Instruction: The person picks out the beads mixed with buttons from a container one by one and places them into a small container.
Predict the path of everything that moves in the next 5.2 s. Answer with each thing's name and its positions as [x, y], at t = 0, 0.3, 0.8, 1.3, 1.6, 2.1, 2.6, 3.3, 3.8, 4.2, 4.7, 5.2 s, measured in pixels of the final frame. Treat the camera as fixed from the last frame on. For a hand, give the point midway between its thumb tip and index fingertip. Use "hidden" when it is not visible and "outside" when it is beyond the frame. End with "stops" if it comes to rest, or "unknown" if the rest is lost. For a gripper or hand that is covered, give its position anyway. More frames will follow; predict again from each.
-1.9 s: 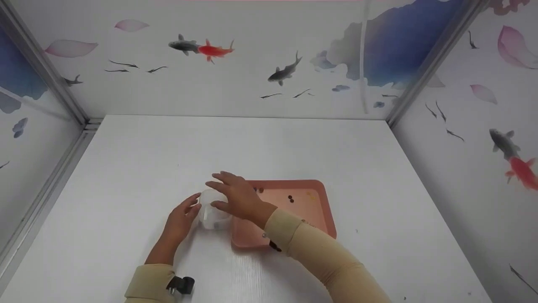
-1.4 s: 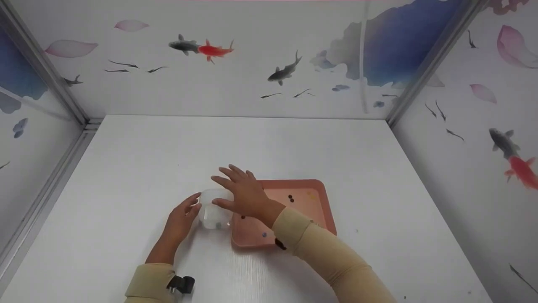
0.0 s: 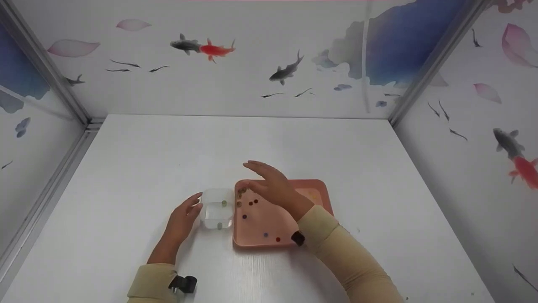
right hand: [249, 175] [253, 173] [260, 171] [268, 176] [270, 179] [270, 182] [270, 185] [269, 186] stops

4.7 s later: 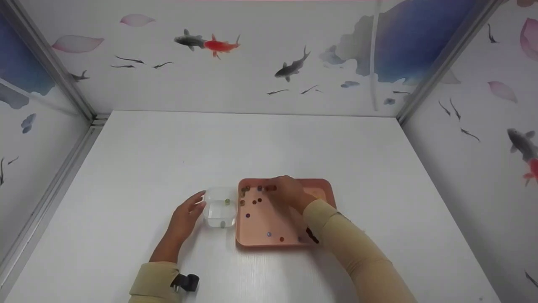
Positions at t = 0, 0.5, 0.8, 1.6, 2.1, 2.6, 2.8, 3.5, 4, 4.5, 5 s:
olive-brown bead: [267, 189] [267, 189] [267, 189] [268, 188] [271, 185] [275, 183] [275, 182] [279, 178] [279, 175] [277, 176] [271, 176]
right hand: [269, 189] [271, 188] [270, 188] [270, 188] [275, 184] [279, 183] [280, 183] [284, 177] [283, 177] [281, 176] [276, 176]

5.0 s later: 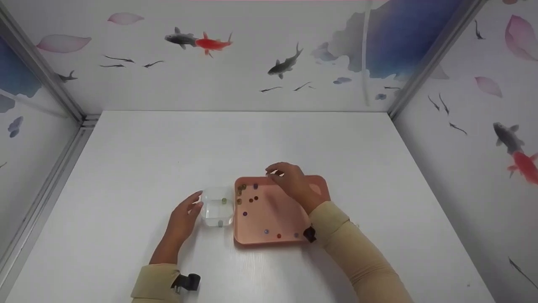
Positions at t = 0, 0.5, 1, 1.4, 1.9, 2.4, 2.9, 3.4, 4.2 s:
olive-brown bead: [267, 174] [260, 176] [251, 179] [243, 183] [231, 188] [223, 192] [220, 196] [217, 198] [215, 202]
right hand: [272, 174] [265, 175] [255, 178] [246, 183] [236, 187] [229, 193] [224, 196] [221, 198] [219, 203]

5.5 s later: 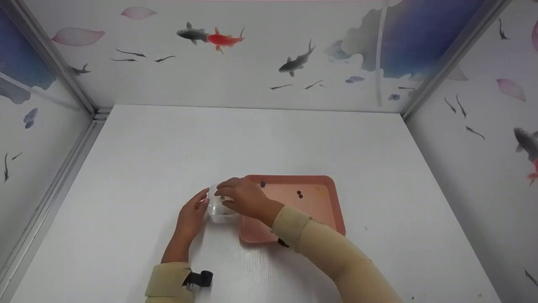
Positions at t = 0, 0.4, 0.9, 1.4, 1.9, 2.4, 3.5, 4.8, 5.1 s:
right hand: [224, 199] [224, 194] [229, 190] [237, 185] [246, 181] [256, 176] [266, 172] [265, 180] [265, 183]

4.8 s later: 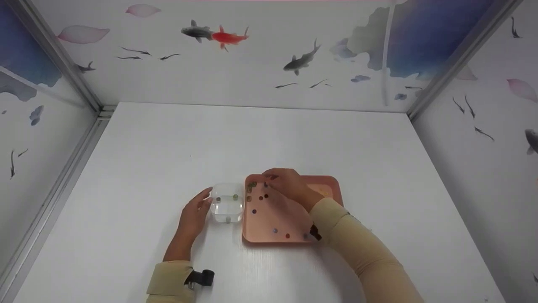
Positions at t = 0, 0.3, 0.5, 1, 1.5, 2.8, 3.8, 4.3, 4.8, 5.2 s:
blue-gray bead: [266, 184] [266, 184] [266, 184] [266, 184] [266, 184] [266, 185] [267, 184] [268, 183] [268, 177] [266, 172]

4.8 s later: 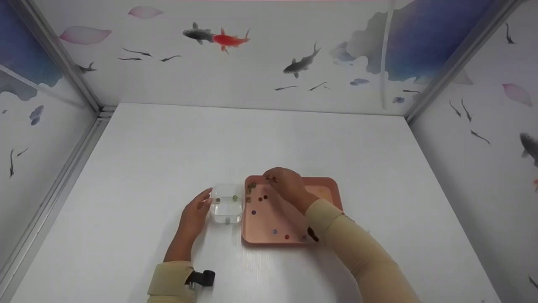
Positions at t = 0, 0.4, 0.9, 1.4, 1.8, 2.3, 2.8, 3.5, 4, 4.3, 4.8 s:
blue-gray bead: [267, 178] [266, 174] [263, 172] [258, 174] [252, 176] [245, 179] [237, 184] [230, 190] [227, 194] [225, 197] [225, 200]
right hand: [269, 179] [270, 174] [266, 171] [261, 175] [255, 177] [249, 181] [240, 185] [234, 190] [231, 195] [229, 197] [228, 201]

